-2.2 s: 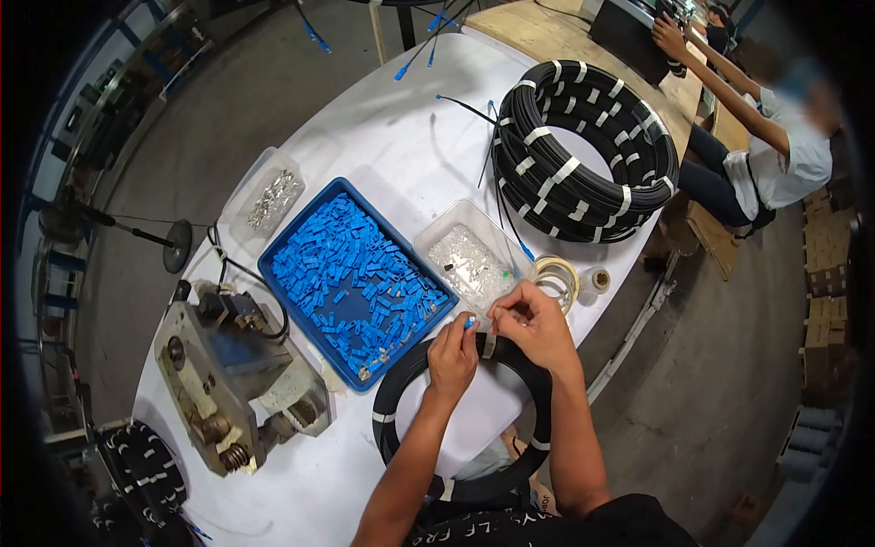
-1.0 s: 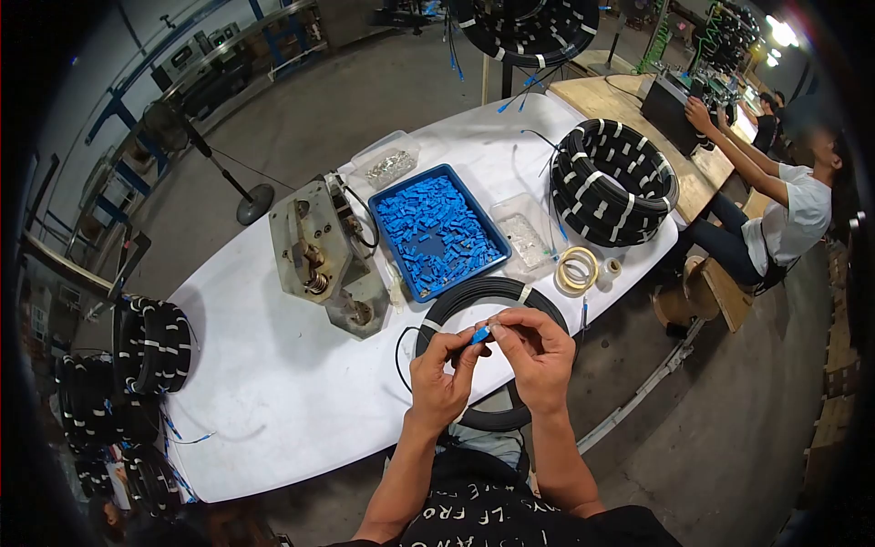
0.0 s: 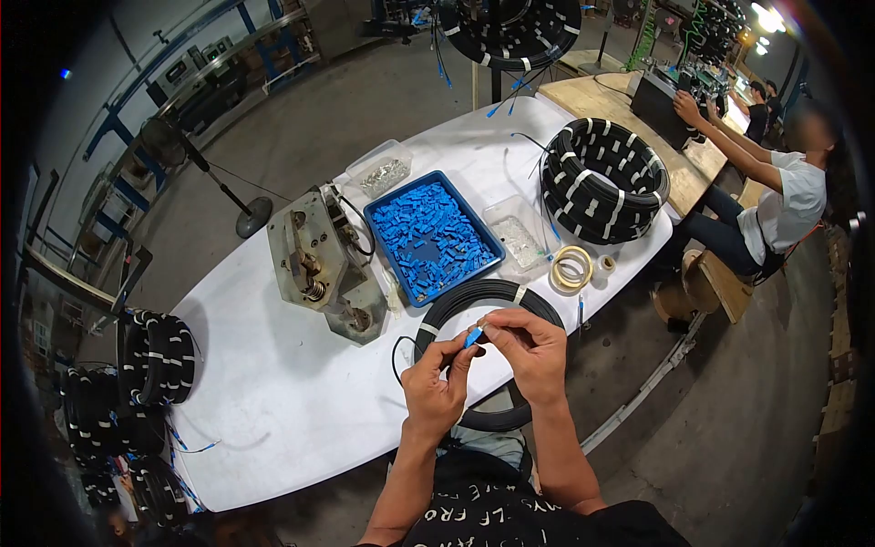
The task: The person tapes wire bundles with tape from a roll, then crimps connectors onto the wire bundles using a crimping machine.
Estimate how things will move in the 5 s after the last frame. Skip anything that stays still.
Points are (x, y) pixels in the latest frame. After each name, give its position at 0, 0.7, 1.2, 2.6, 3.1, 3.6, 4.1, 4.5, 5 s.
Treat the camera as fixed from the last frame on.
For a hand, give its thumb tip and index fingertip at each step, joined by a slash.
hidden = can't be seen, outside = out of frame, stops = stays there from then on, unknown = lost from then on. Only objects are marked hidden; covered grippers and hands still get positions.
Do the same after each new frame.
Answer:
black taped cable coil with blue connectors: (489, 356) (497, 341) (500, 338) (494, 346) (489, 351) (483, 363) (445, 399) (415, 408) (393, 419)
left hand: (472, 349)/(466, 340) (478, 347)/(478, 348) (478, 342)/(480, 348) (455, 307)/(448, 293) (453, 317)/(447, 295) (438, 328)/(434, 308) (384, 363)/(384, 351) (345, 387)/(345, 377) (370, 361)/(369, 348)

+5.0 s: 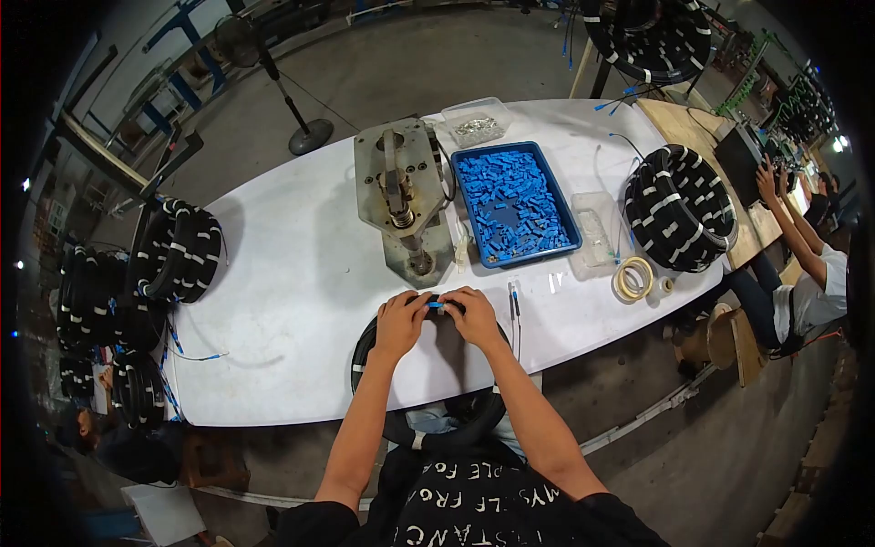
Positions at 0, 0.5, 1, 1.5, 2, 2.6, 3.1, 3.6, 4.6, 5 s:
black taped cable coil with blue connectors: (432, 375) (430, 371) (419, 375) (419, 369) (420, 369) (421, 367) (431, 360) (425, 366) (436, 360) (437, 355)
left hand: (427, 308)/(428, 294) (422, 304)/(423, 294) (390, 313)/(392, 304) (409, 303)/(396, 279) (409, 285)/(410, 283) (408, 288)/(405, 286) (411, 284)/(408, 279) (412, 280)/(412, 274) (406, 275)/(403, 274) (406, 271)/(404, 267)
right hand: (446, 308)/(443, 300) (495, 321)/(515, 305) (469, 303)/(462, 292) (430, 284)/(437, 275) (434, 286)/(433, 280) (441, 289)/(441, 279) (443, 277)/(439, 267) (443, 283)/(444, 277) (434, 271)/(436, 267) (439, 265)/(441, 261)

